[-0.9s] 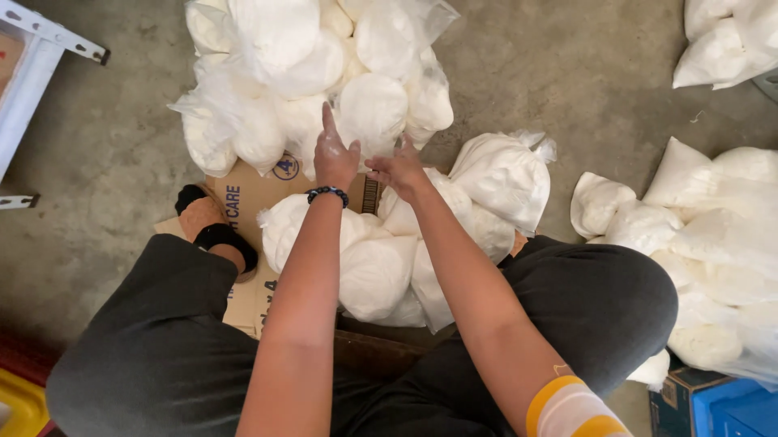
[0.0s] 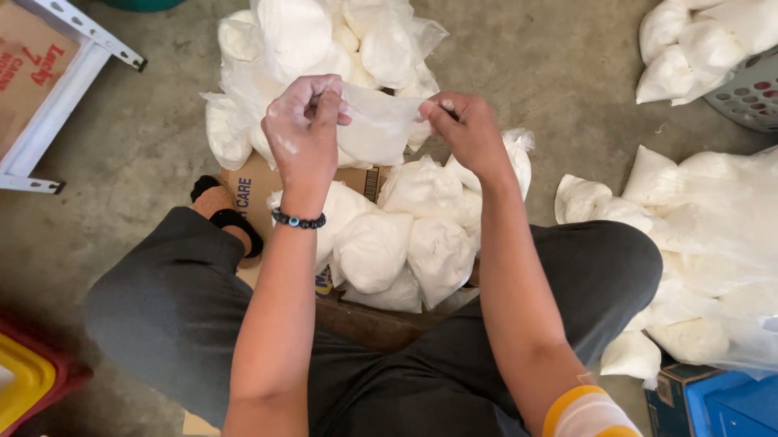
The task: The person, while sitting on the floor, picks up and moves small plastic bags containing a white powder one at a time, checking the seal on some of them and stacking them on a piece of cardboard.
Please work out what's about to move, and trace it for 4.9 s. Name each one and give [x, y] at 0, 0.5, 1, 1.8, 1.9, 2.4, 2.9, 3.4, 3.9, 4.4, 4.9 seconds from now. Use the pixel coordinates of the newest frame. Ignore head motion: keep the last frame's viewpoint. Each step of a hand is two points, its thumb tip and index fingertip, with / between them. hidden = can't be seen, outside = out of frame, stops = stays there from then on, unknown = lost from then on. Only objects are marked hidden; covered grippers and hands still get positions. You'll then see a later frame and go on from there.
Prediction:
small clear plastic bag of white powder: [372, 131] [372, 241] [363, 255] [356, 247] [354, 243] [371, 238] [367, 233] [368, 240] [370, 242] [376, 238] [368, 254]
left hand: [334, 84]/[339, 81] [321, 216]/[327, 216] [327, 236]/[327, 227] [316, 210]/[320, 206] [305, 208]/[308, 190] [375, 235]/[365, 214] [350, 215]/[357, 220] [345, 223]/[367, 216] [388, 273]/[358, 211] [403, 258]/[371, 217] [395, 244]/[395, 216]
right hand: [425, 106]/[421, 118] [420, 210]/[425, 213] [415, 234]/[419, 232] [364, 238]/[357, 226] [368, 226]/[369, 215] [372, 204]/[372, 205] [362, 274]/[356, 212] [356, 241]/[345, 224] [366, 218]/[362, 204] [365, 224]/[366, 220] [333, 258]/[346, 242]

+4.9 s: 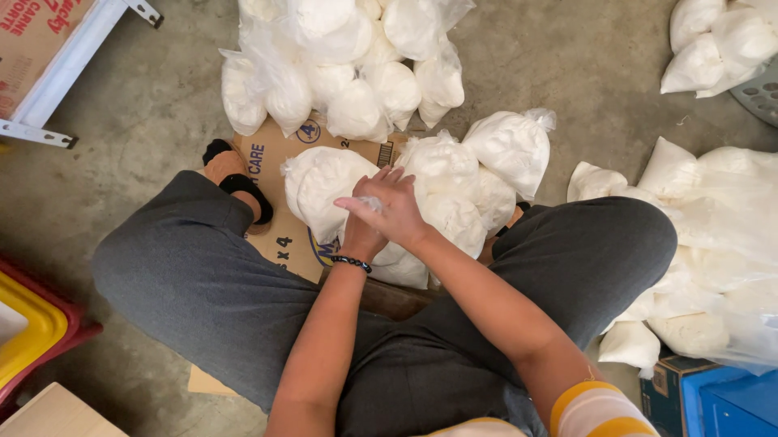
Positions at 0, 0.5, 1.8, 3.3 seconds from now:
small clear plastic bag of white powder: [378, 210] [356, 181] [339, 181] [364, 192]
left hand: [405, 205]/[408, 176] [321, 167]/[330, 171] [281, 168]/[309, 157] [353, 172]/[359, 170]
right hand: [344, 208]/[358, 194] [413, 142]/[438, 112] [379, 245]/[360, 223] [426, 140]/[427, 118]

